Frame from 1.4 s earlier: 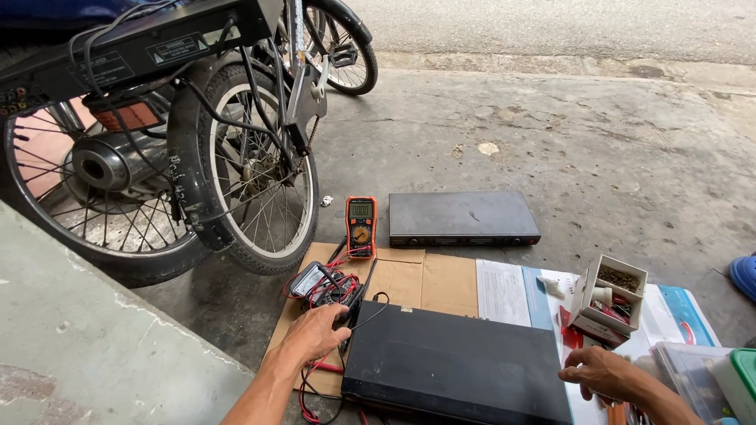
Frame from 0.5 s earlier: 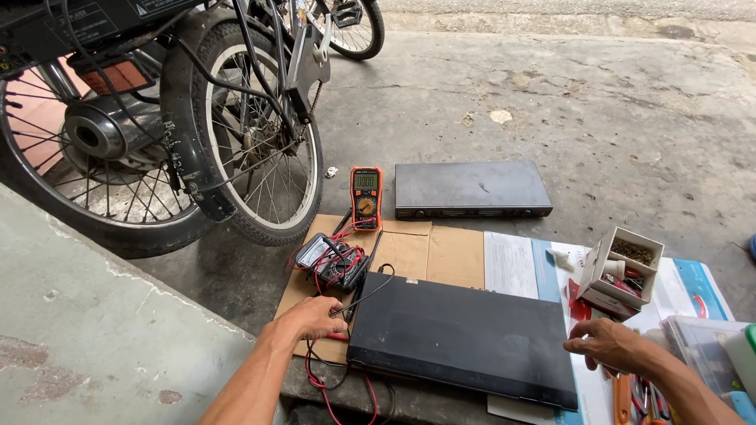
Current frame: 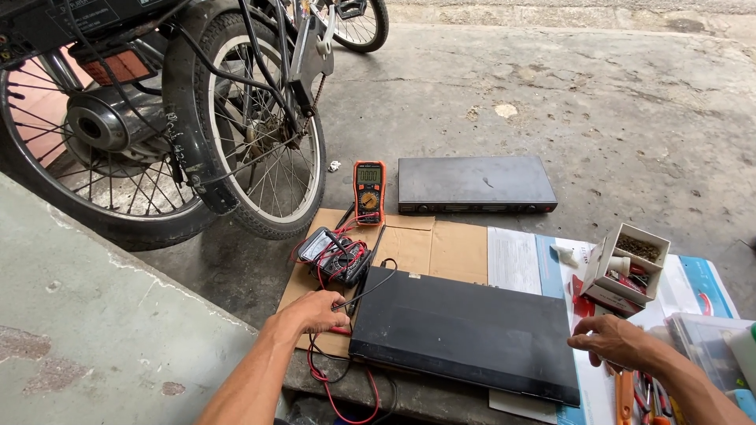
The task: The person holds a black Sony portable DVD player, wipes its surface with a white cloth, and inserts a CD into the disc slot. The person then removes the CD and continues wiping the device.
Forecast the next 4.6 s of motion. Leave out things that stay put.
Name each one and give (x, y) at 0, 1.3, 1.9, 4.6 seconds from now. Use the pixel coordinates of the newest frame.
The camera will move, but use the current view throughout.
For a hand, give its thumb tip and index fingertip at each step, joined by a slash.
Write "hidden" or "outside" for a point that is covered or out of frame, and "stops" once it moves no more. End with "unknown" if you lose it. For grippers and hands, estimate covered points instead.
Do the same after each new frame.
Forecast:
left hand: (348, 320)/(342, 301) (344, 303)/(347, 288) (377, 322)/(357, 332) (342, 341)/(346, 350)
right hand: (569, 339)/(575, 350) (569, 338)/(575, 350) (570, 331)/(579, 335) (574, 362)/(567, 396)

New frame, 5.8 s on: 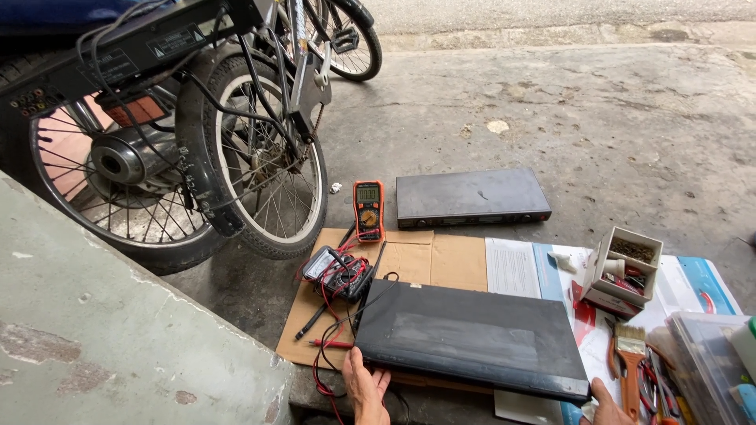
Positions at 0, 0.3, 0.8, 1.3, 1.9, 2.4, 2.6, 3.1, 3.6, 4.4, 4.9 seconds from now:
crumpled white cloth: (588, 410) (589, 410) (592, 411) (597, 410) (599, 407) (601, 407) (600, 406) (601, 407) (602, 405) stops
left hand: (351, 349)/(350, 352) (353, 351)/(350, 350) (353, 352)/(351, 349) (349, 351)/(347, 347) (348, 350)/(348, 340) (349, 349)/(348, 338) (349, 349)/(348, 338) (348, 349)/(348, 339) (348, 349)/(348, 339) (350, 337)/(348, 329) (350, 335)/(347, 328)
right hand: (573, 405)/(580, 393) (595, 376)/(598, 399) (600, 377)/(591, 389) (611, 373)/(599, 379) (619, 369)/(599, 371) (619, 368)/(598, 369) (620, 370)/(599, 370) (619, 369)/(599, 369) (620, 370)/(601, 369) (627, 362)/(596, 354) (628, 361)/(597, 352)

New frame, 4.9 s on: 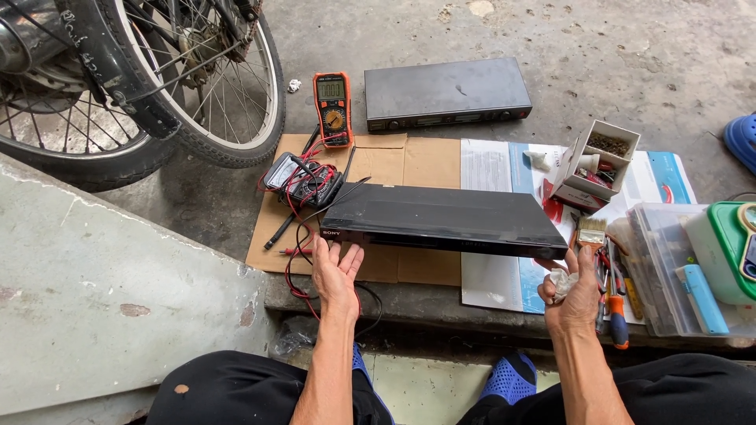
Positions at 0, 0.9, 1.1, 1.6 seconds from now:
left hand: (318, 240)/(315, 234) (318, 238)/(315, 234) (318, 238)/(315, 234) (324, 253)/(320, 251)
right hand: (591, 248)/(562, 243) (592, 249)/(562, 245) (592, 248)/(561, 243) (583, 256)/(555, 260)

